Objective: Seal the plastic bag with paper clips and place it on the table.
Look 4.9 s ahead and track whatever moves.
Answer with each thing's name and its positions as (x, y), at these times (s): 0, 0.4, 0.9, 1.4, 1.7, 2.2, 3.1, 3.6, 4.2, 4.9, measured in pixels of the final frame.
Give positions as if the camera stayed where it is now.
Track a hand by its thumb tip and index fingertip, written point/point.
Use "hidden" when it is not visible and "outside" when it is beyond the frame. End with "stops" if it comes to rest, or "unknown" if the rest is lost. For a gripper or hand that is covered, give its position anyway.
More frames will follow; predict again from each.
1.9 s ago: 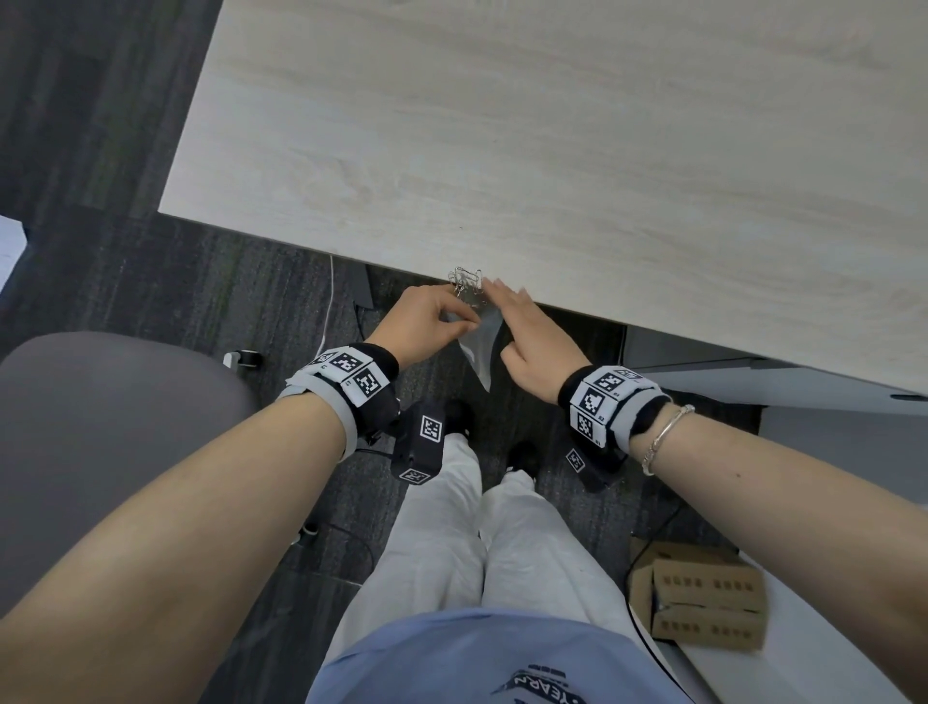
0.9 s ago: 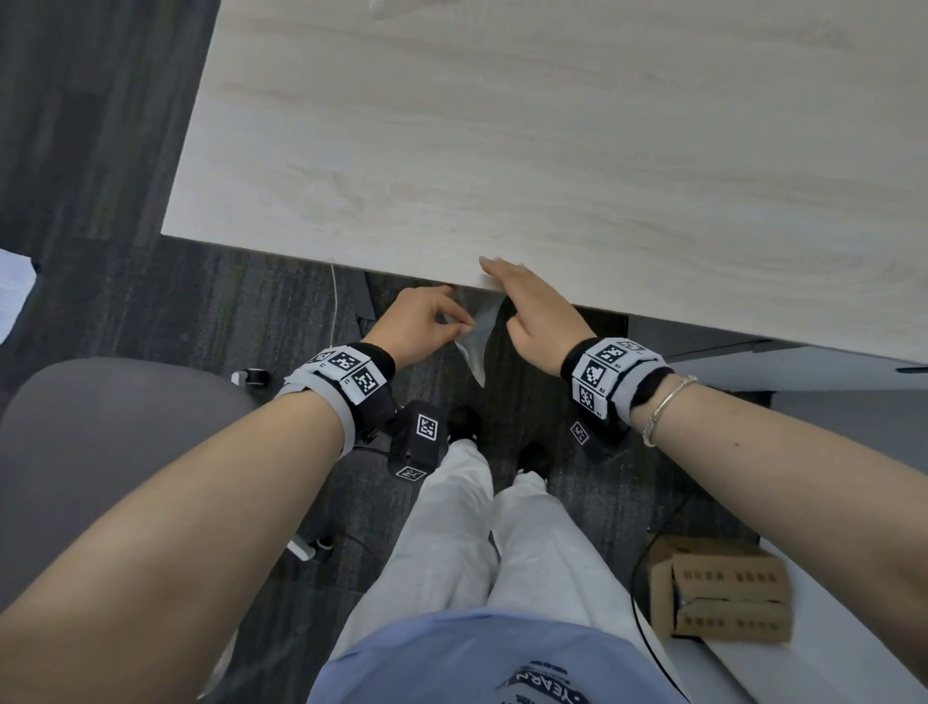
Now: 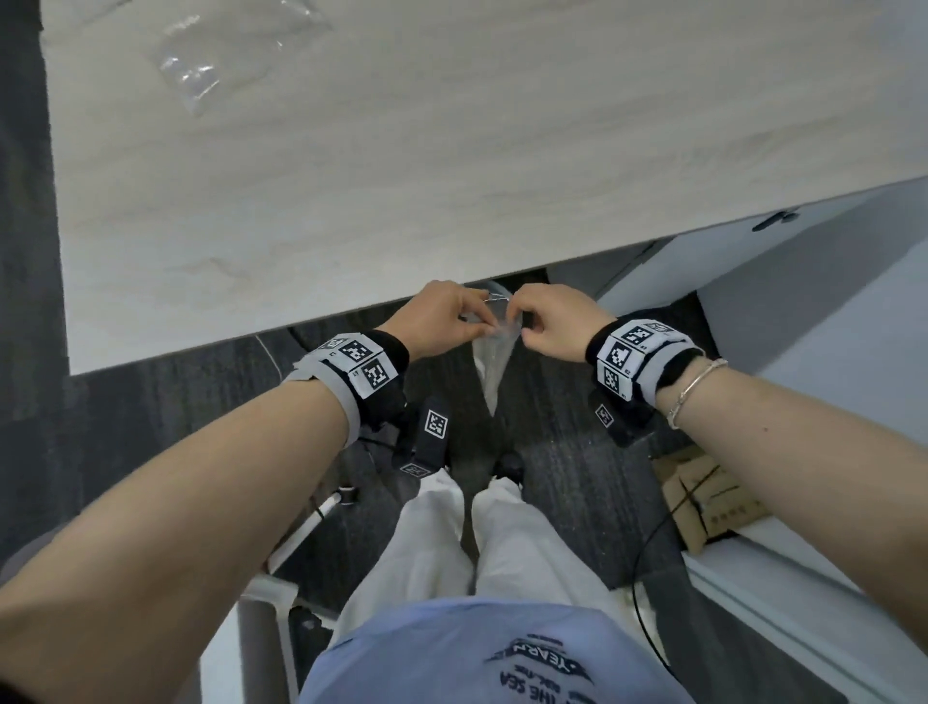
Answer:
bunch of metal paper clips: (493, 370) (532, 339) (521, 274) (422, 230) (407, 217) (392, 203) (438, 91) (457, 116) stops
clear zip bag with blue seal: (494, 345) (543, 290) (515, 196) (429, 163) (403, 153) (383, 145) (440, 29) (462, 49) stops
left hand: (493, 332)/(497, 327) (530, 260)/(531, 263) (521, 138)/(510, 117) (408, 164)/(411, 158) (356, 141)/(368, 143) (359, 99)/(320, 122) outside outside outside outside/(394, 8)
right hand: (519, 332)/(510, 324) (575, 279)/(564, 273) (546, 110)/(529, 109) (502, 153)/(500, 145) (462, 141)/(461, 135) (443, 98)/(460, 99) outside outside outside outside

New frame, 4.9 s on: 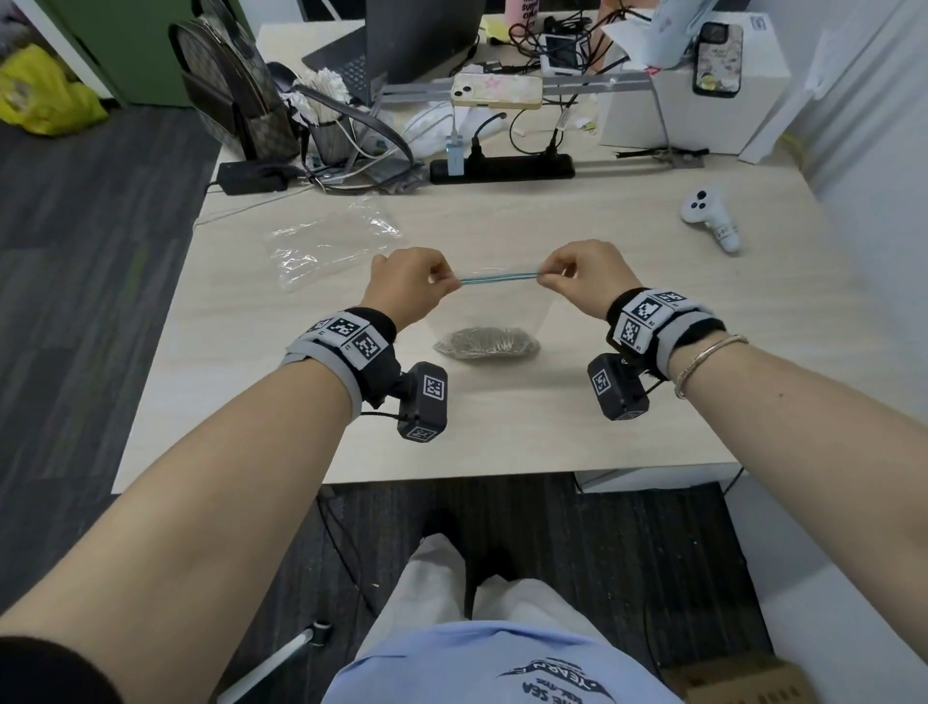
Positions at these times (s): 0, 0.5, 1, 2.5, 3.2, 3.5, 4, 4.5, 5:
bunch of metal paper clips: (487, 343) (488, 343) (493, 335) (478, 390) stops
clear zip bag with blue seal: (492, 314) (492, 309) (494, 296) (473, 346) (478, 347) (485, 348) (491, 346) (489, 348) (454, 348)
left hand: (456, 273)/(449, 278) (438, 270)/(435, 274) (433, 250)/(431, 259) (431, 298)/(429, 282) (456, 319)/(462, 294) (466, 319)/(465, 293) (471, 317)/(471, 298) (484, 322)/(474, 294) (445, 318)/(426, 296)
right hand: (538, 276)/(538, 278) (548, 271)/(548, 272) (554, 251)/(554, 256) (471, 320)/(463, 305) (489, 319)/(481, 295) (495, 317)/(496, 292) (504, 317)/(501, 290) (505, 321)/(508, 289) (461, 323)/(462, 292)

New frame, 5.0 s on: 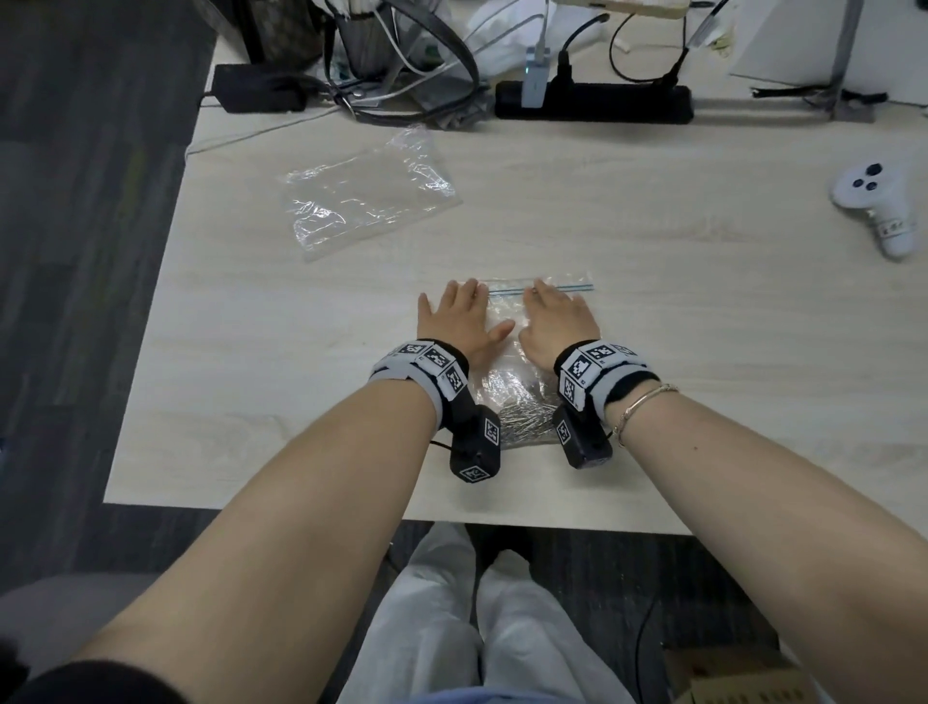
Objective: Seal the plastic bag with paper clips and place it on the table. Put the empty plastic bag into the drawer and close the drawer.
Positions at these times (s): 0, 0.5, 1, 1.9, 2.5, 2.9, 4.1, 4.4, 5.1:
empty clear plastic bag: (370, 193) (370, 193) (405, 185) (741, 204) outside outside (863, 618) (853, 592) (852, 603)
white desk drawer: (860, 551) (860, 551) (860, 551) (860, 551) (860, 551) (860, 551) (860, 551) (860, 551) (881, 546)
left hand: (507, 319)/(482, 282) (378, 263)/(377, 231) (384, 207)/(378, 192) (661, 206)/(666, 230) (916, 449)/outside outside (872, 576)/(867, 573) (865, 554)/(851, 550) (861, 565)/(848, 563)
right hand: (525, 326)/(529, 282) (508, 279)/(505, 249) (512, 273)/(514, 241) (769, 276)/(753, 273) outside outside outside (882, 556)/(889, 527) (916, 549)/(920, 534)

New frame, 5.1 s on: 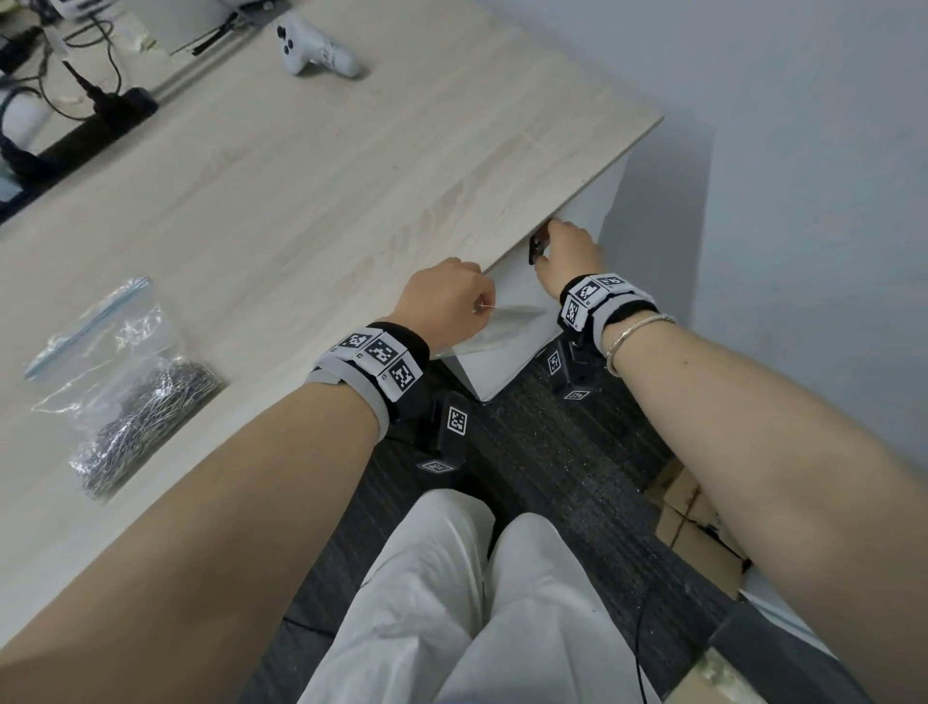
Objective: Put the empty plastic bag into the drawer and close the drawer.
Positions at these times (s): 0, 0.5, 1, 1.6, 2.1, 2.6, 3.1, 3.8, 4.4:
empty clear plastic bag: (503, 334) (505, 349) (540, 417) (586, 417) (607, 315) (618, 339) (618, 339) hidden hidden
white desk drawer: (529, 273) (569, 250) (593, 269) (630, 307) (628, 311) (628, 311) (632, 310) (561, 246) (526, 266)
left hand: (482, 300)/(485, 307) (485, 311)/(490, 319) (531, 382)/(531, 385) (564, 371)/(574, 371) (533, 304)/(553, 284) (573, 362)/(576, 345) (531, 280)/(494, 244) (523, 312)/(481, 232) (502, 325)/(478, 231)
right hand: (545, 252)/(546, 239) (592, 273)/(565, 277) (628, 337)/(587, 303) (684, 385)/(640, 379) (680, 339)/(691, 299) (694, 359)/(684, 335) (672, 389)/(711, 323) (569, 299)/(591, 232) (537, 273)/(556, 210)

